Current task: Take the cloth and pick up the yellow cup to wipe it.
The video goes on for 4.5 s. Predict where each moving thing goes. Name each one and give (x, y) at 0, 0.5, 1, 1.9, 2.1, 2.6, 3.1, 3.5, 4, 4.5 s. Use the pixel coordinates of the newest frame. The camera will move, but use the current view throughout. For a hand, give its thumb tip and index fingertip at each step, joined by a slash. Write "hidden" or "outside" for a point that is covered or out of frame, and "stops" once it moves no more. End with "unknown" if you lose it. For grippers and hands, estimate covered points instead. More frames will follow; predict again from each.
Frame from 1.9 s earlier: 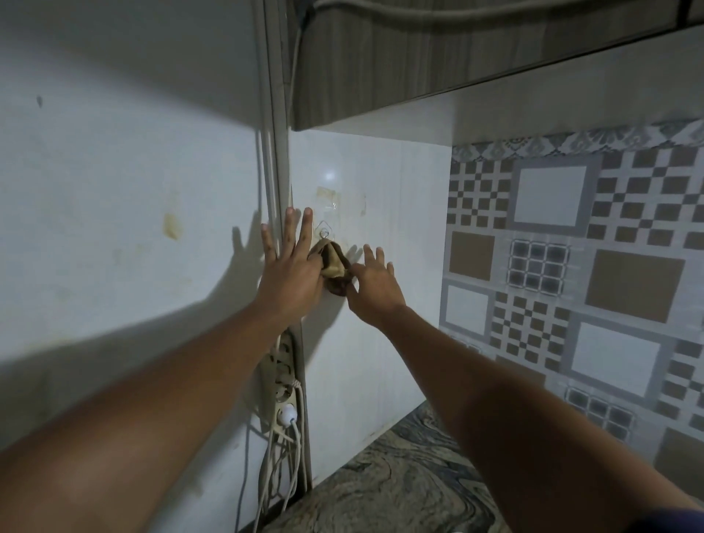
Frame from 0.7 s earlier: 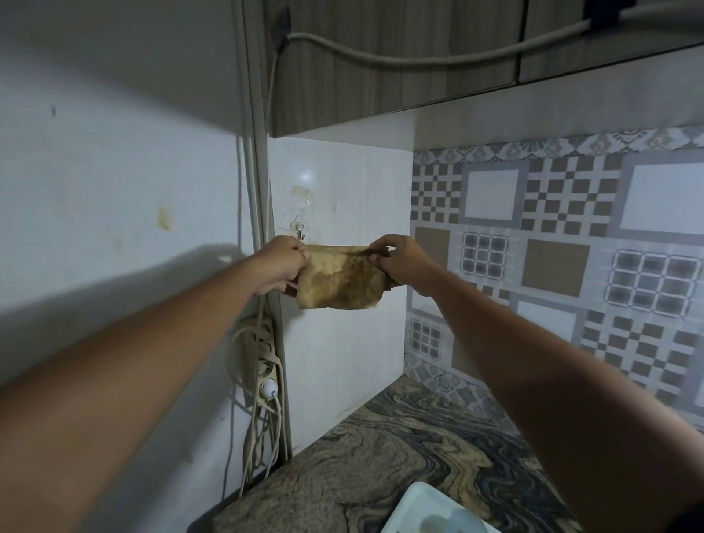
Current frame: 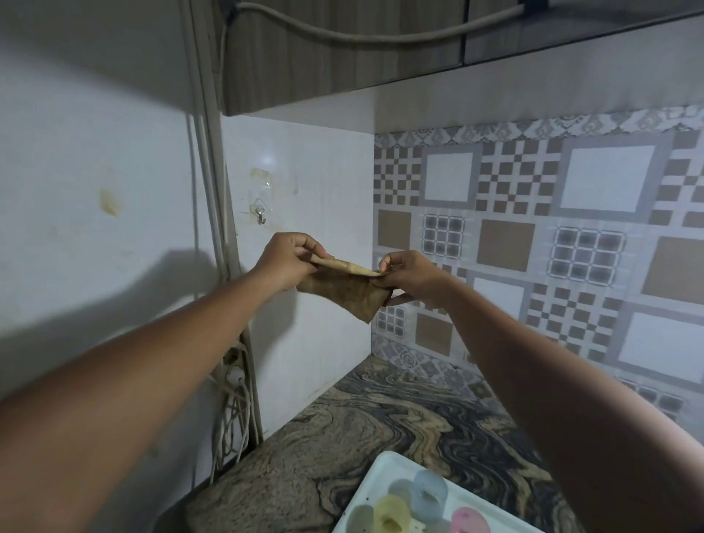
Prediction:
stained tan cloth: (347, 288) (368, 304) (383, 349) (441, 482) (440, 487) (441, 432) (434, 373) (422, 401) (453, 378) (417, 387)
translucent yellow cup: (391, 515) (391, 515) (391, 515) (402, 518) (400, 516) (422, 438) (428, 398) (409, 373) (422, 387) (412, 383)
left hand: (314, 273)/(324, 263) (360, 275)/(358, 270) (396, 313)/(389, 307) (389, 531)/(391, 506) outside/(383, 528) (399, 437)/(399, 429) (417, 432)/(407, 381) (397, 399)/(393, 359) (415, 413)/(403, 365) (414, 408)/(401, 367)
right hand: (374, 284)/(381, 277) (392, 310)/(390, 301) (387, 335)/(385, 337) (444, 462)/(434, 463) (444, 465)/(435, 466) (438, 414)/(427, 424) (437, 369)/(416, 382) (428, 412)/(409, 407) (461, 356)/(440, 379) (423, 401)/(412, 378)

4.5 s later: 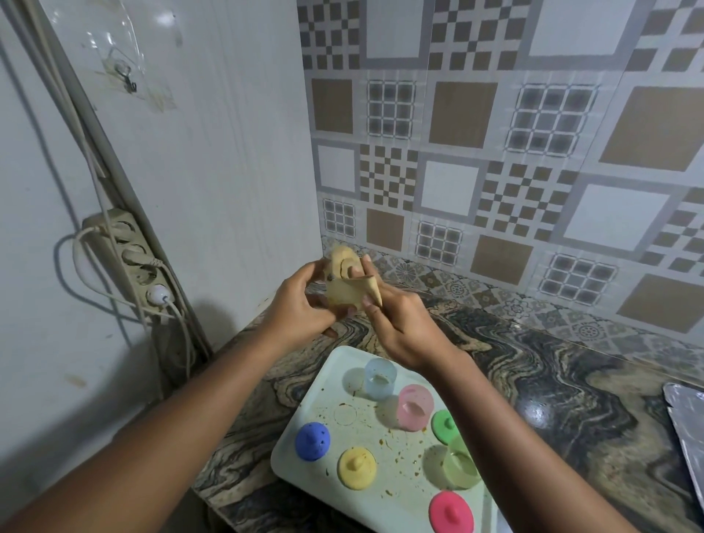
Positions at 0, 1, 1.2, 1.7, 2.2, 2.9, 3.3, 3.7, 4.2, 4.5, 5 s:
stained tan cloth: (354, 285) (351, 294) (352, 311) (394, 277) (349, 308) (360, 271) (349, 323) (391, 257) (344, 296) (386, 292) (360, 284)
translucent yellow cup: (340, 281) (333, 288) (329, 285) (350, 295) (329, 281) (349, 294) (317, 271) (346, 286) (323, 274) (334, 287) (338, 283)
left hand: (354, 307)/(340, 266) (339, 318)/(328, 262) (329, 316)/(321, 258) (348, 321)/(336, 262) (328, 313)/(316, 258) (347, 319)/(334, 269) (322, 301)/(302, 255) (345, 316)/(326, 254) (328, 305)/(311, 253) (330, 314)/(328, 259) (339, 310)/(329, 261)
right hand: (363, 299)/(351, 276) (362, 303)/(348, 318) (369, 324)/(355, 300) (393, 261)/(383, 286) (365, 330)/(350, 299) (366, 281)/(354, 262) (364, 337)/(345, 315) (399, 246)/(380, 269) (355, 319)/(342, 293) (397, 284)/(384, 309) (368, 298)/(357, 302)

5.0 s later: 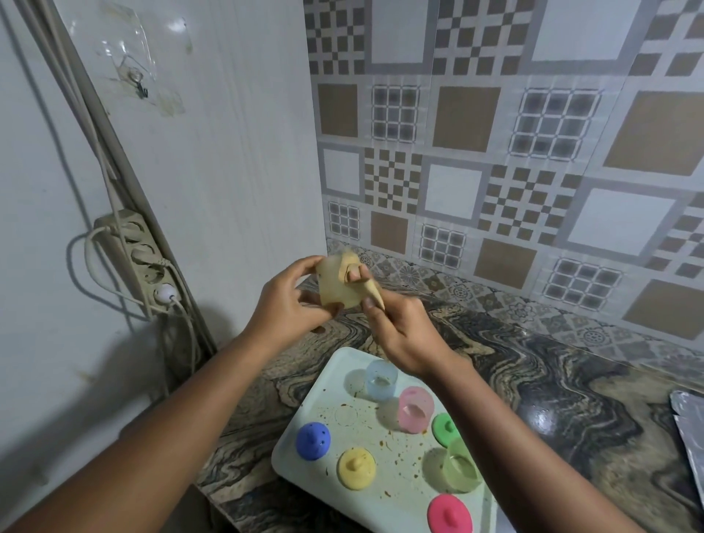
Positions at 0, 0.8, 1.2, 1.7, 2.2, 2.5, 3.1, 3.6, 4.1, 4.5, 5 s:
stained tan cloth: (361, 285) (374, 271) (357, 305) (389, 232) (352, 281) (399, 288) (355, 272) (397, 291) (361, 266) (368, 298) (357, 256)
translucent yellow cup: (336, 282) (350, 284) (332, 272) (344, 250) (327, 255) (333, 264) (333, 271) (335, 271) (344, 279) (336, 259) (340, 271)
left hand: (340, 310)/(331, 262) (354, 313)/(345, 256) (328, 301)/(326, 247) (343, 282)/(326, 214) (334, 286)/(324, 233) (332, 295)/(322, 237) (341, 302)/(328, 242) (333, 301)/(329, 237) (349, 305)/(334, 250) (337, 288)/(323, 228) (347, 296)/(330, 239)
right hand: (368, 299)/(357, 303) (371, 274)/(359, 263) (367, 329)/(351, 302) (394, 227)/(379, 244) (365, 307)/(352, 275) (410, 277)/(392, 297) (370, 293)/(359, 275) (405, 281)/(393, 303) (371, 288)/(362, 256) (382, 321)/(363, 312) (362, 276)/(349, 247)

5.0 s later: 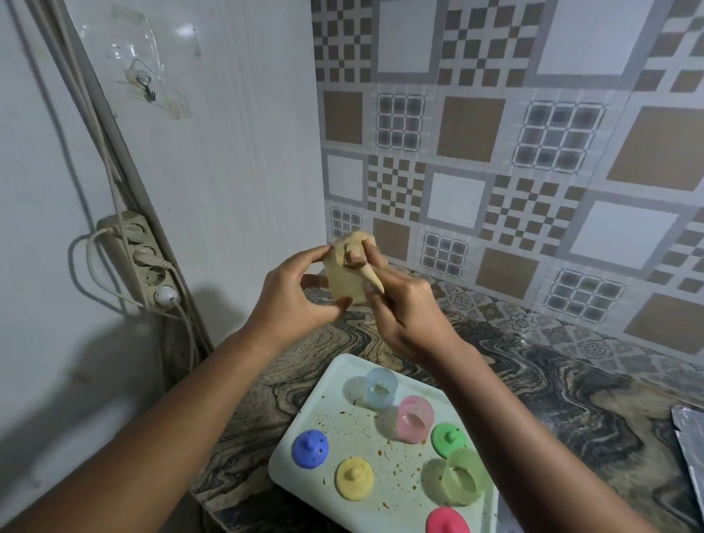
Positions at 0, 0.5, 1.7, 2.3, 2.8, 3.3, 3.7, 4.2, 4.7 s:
stained tan cloth: (361, 264) (399, 294) (389, 273) (358, 311) (398, 294) (364, 260) (351, 313) (373, 272) (390, 302)
translucent yellow cup: (343, 278) (335, 266) (360, 279) (338, 266) (346, 284) (347, 286) (328, 276) (350, 283) (335, 284)
left hand: (350, 303)/(334, 246) (324, 294)/(328, 234) (351, 310)/(345, 245) (337, 298)/(330, 235) (336, 310)/(341, 251) (347, 311)/(336, 259) (329, 305)/(323, 245) (352, 309)/(339, 248) (330, 311)/(326, 255)
right hand: (365, 284)/(354, 255) (406, 294)/(387, 304) (391, 264)/(382, 288) (369, 333)/(353, 303) (415, 258)/(405, 289) (367, 283)/(355, 264) (369, 336)/(350, 318) (378, 283)/(356, 264) (404, 292)/(389, 316)

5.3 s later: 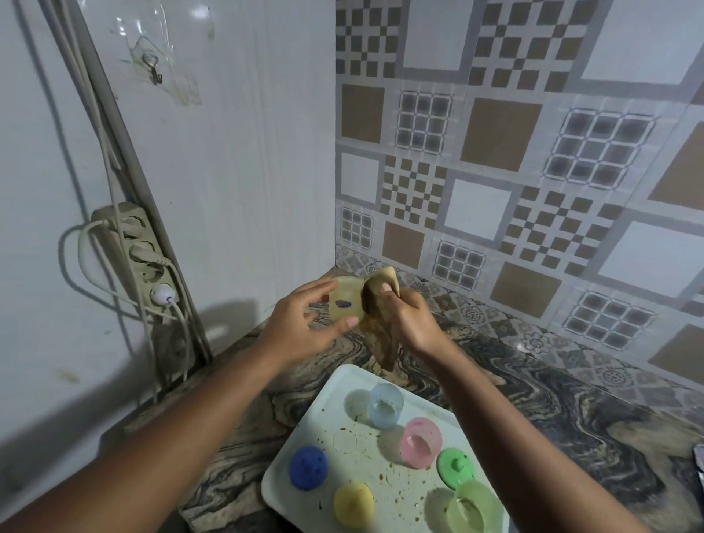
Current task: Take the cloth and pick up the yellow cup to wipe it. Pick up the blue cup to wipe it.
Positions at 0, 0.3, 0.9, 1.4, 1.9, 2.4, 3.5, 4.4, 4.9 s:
stained tan cloth: (380, 316) (360, 309) (358, 322) (368, 313) (393, 420) (396, 496) (375, 442) (376, 471) (400, 483)
translucent yellow cup: (347, 300) (336, 305) (337, 320) (339, 318) (342, 328) stops
yellow lid with knob: (353, 504) (353, 504) (353, 504) (353, 504) (353, 504) (355, 498) (351, 437) (358, 418) (377, 432)
left hand: (357, 320)/(339, 279) (339, 310)/(331, 297) (341, 334)/(333, 319) (341, 325)/(335, 302) (351, 429)/(355, 418) (345, 495)/(354, 477) (348, 449)/(361, 438) (348, 430)/(350, 419) (374, 439)/(369, 435)
right hand: (381, 283)/(374, 311) (363, 290)/(352, 300) (360, 310)/(353, 318) (376, 293)/(367, 307) (405, 385)/(387, 396) (411, 454)/(379, 464) (387, 478)/(379, 429) (386, 499)/(366, 474) (411, 434)/(395, 452)

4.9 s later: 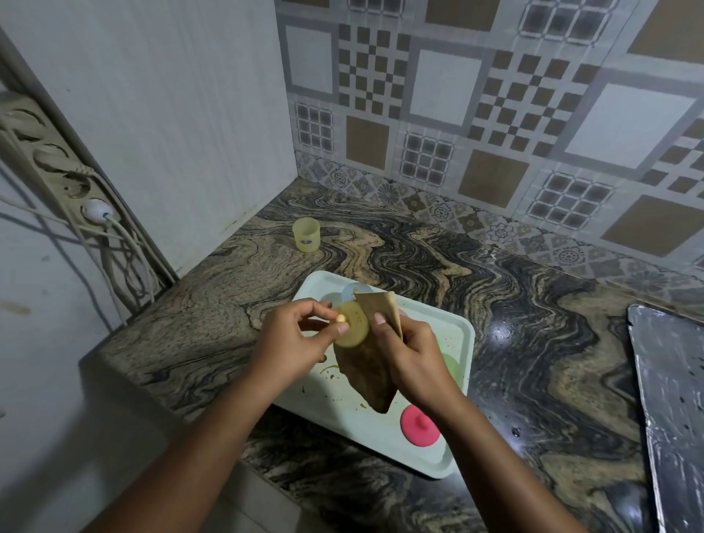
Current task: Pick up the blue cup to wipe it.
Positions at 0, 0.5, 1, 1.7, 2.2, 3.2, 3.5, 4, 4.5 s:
stained tan cloth: (368, 357) (360, 315) (394, 331) (368, 298) (388, 316) (391, 335) (386, 326) (391, 325) (365, 341)
yellow lid with knob: (350, 324) (349, 338) (341, 307) (340, 306) (363, 332) (355, 315) (352, 307) (355, 308) (337, 289)
left hand: (343, 325)/(338, 322) (341, 336)/(342, 333) (330, 316)/(334, 308) (329, 300)/(349, 302) (360, 328)/(371, 322) (339, 308)/(349, 297) (357, 316)/(347, 290) (352, 314)/(365, 317) (338, 303)/(343, 306)
right hand: (377, 314)/(364, 334) (368, 327)/(348, 318) (413, 300)/(396, 322) (369, 312)/(369, 334) (385, 315)/(389, 342) (395, 311)/(394, 349) (394, 304)/(386, 342) (394, 311)/(392, 347) (373, 328)/(368, 358)

